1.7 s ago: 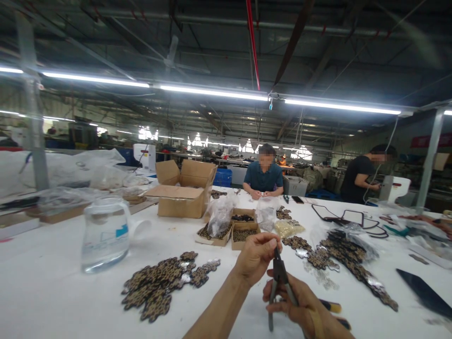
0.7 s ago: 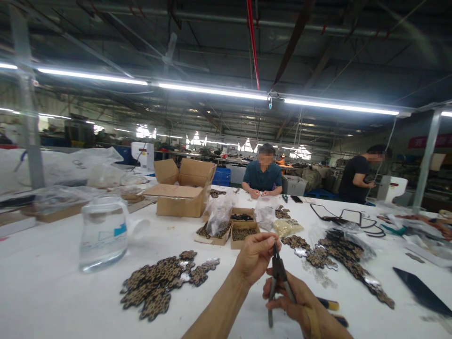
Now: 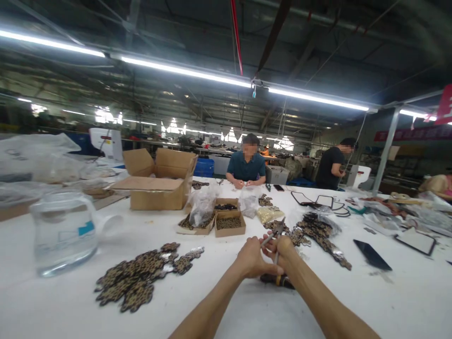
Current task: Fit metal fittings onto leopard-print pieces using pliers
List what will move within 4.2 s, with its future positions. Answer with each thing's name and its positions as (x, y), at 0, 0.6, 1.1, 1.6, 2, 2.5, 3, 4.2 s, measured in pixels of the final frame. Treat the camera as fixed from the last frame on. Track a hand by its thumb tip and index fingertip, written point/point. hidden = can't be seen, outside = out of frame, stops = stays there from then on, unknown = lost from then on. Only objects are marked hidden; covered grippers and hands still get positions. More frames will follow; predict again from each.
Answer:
grey needle-nose pliers: (269, 246) (252, 237) (245, 234) (244, 235) (245, 235) (244, 235) (245, 235) (249, 239)
left hand: (276, 271)/(263, 248) (246, 256)/(241, 244) (241, 252)/(232, 244) (242, 251)/(234, 248) (242, 250)/(233, 248) (242, 253)/(234, 250) (242, 255)/(235, 246) (239, 259)/(246, 240)

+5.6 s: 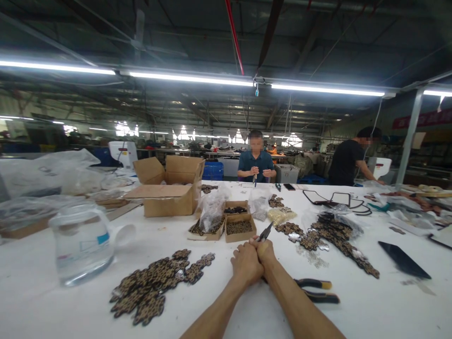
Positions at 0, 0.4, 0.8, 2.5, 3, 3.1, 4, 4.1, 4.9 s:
leopard-print bear-shaped piece: (270, 271) (270, 271) (270, 271) (270, 271) (270, 271) (270, 271) (272, 285) (273, 285) (274, 279)
left hand: (256, 263)/(250, 250) (256, 263)/(251, 250) (256, 264)/(251, 250) (256, 262)/(253, 245) (259, 264)/(257, 245) (258, 261)/(255, 243) (257, 272)/(249, 251) (258, 274)/(249, 251) (252, 264)/(249, 246)

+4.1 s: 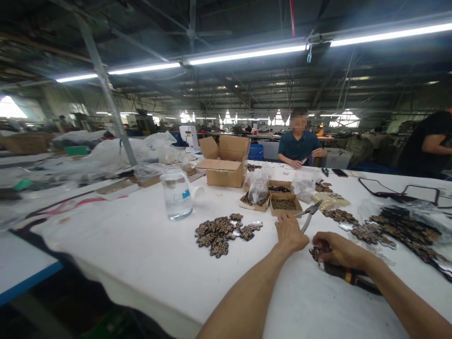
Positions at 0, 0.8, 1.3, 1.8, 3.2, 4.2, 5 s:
grey needle-nose pliers: (309, 215) (307, 210) (315, 207) (325, 215) (327, 219) (325, 221) (321, 222)
leopard-print bear-shaped piece: (318, 252) (318, 248) (345, 211) (375, 204) (370, 206) (372, 216) (364, 219)
left hand: (302, 239)/(293, 219) (296, 230)/(293, 215) (298, 227)/(300, 211) (305, 231)/(311, 214) (304, 233)/(314, 216) (301, 233)/(313, 220) (301, 233)/(308, 233)
right hand: (324, 260)/(316, 249) (324, 256)/(320, 242) (349, 218)/(346, 210) (382, 207)/(378, 195) (375, 205)/(374, 199) (371, 208)/(369, 204) (362, 213)/(358, 210)

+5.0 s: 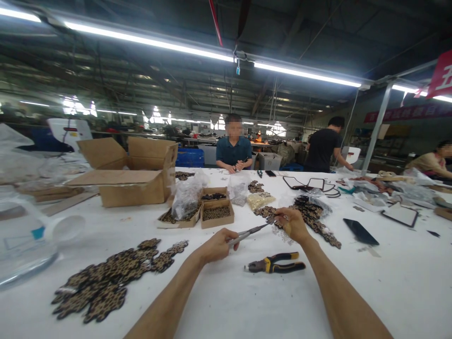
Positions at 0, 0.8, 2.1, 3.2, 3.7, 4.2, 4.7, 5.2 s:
grey needle-nose pliers: (246, 234) (245, 233) (246, 231) (247, 231) (248, 227) (242, 230) (232, 252) (228, 249)
leopard-print bear-shaped piece: (280, 221) (283, 217) (279, 231) (276, 229) (278, 229) (279, 232) (258, 240) (251, 243)
small metal fitting: hidden hidden (268, 221) (269, 218) (269, 217) (266, 222) (250, 227) (245, 232)
left hand: (226, 254)/(235, 251) (225, 251)/(234, 249) (226, 251)/(235, 247) (235, 252)/(236, 252) (234, 249)/(237, 251) (234, 250)/(230, 248) (239, 240)/(236, 235) (247, 235)/(247, 234)
right hand: (278, 217)/(275, 215) (285, 212)/(284, 209) (272, 221)/(270, 219) (271, 218)/(269, 217) (272, 218)/(269, 215) (272, 223)/(271, 223) (252, 229)/(251, 229) (247, 232)/(246, 233)

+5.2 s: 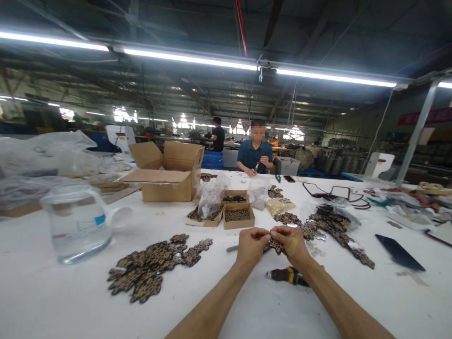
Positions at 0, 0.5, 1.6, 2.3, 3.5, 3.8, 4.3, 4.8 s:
leopard-print bear-shaped piece: (275, 245) (277, 246) (280, 228) stops
small metal fitting: (270, 234) (270, 234) (272, 243) (274, 242) (273, 239) stops
left hand: (271, 236)/(271, 235) (272, 236)/(271, 237) (272, 245)/(269, 244) (273, 243)/(270, 243) stops
right hand: (272, 233)/(271, 234) (272, 234)/(271, 235) (282, 228)/(281, 219) (281, 228)/(282, 221) (282, 227)/(284, 221) (282, 228)/(284, 221) stops

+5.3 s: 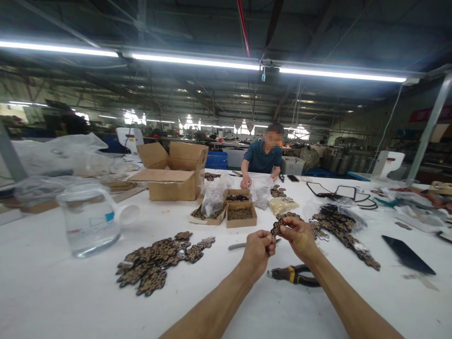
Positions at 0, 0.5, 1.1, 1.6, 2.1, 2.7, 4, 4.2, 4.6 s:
grey needle-nose pliers: (256, 244) (256, 244) (256, 244) (256, 244) (256, 244) (256, 244) (259, 250) (260, 249) (264, 233)
leopard-print bear-shaped piece: (280, 225) (281, 226) (282, 225) (285, 226) (289, 257) (289, 257) (289, 257) (289, 257) hidden
left hand: (275, 239)/(270, 238) (274, 240)/(269, 238) (272, 239)/(270, 238) (274, 240)/(271, 240) (274, 239)/(271, 239) (272, 242)/(272, 243) (255, 245)/(251, 236) (251, 243)/(248, 237) (260, 226)/(258, 227)
right hand: (283, 228)/(284, 221) (283, 228)/(284, 222) (282, 228)/(284, 222) (285, 228)/(284, 224) (276, 238)/(275, 241) (273, 242)/(276, 246) (261, 255)/(262, 251) (257, 254)/(261, 248) (261, 248)/(262, 244)

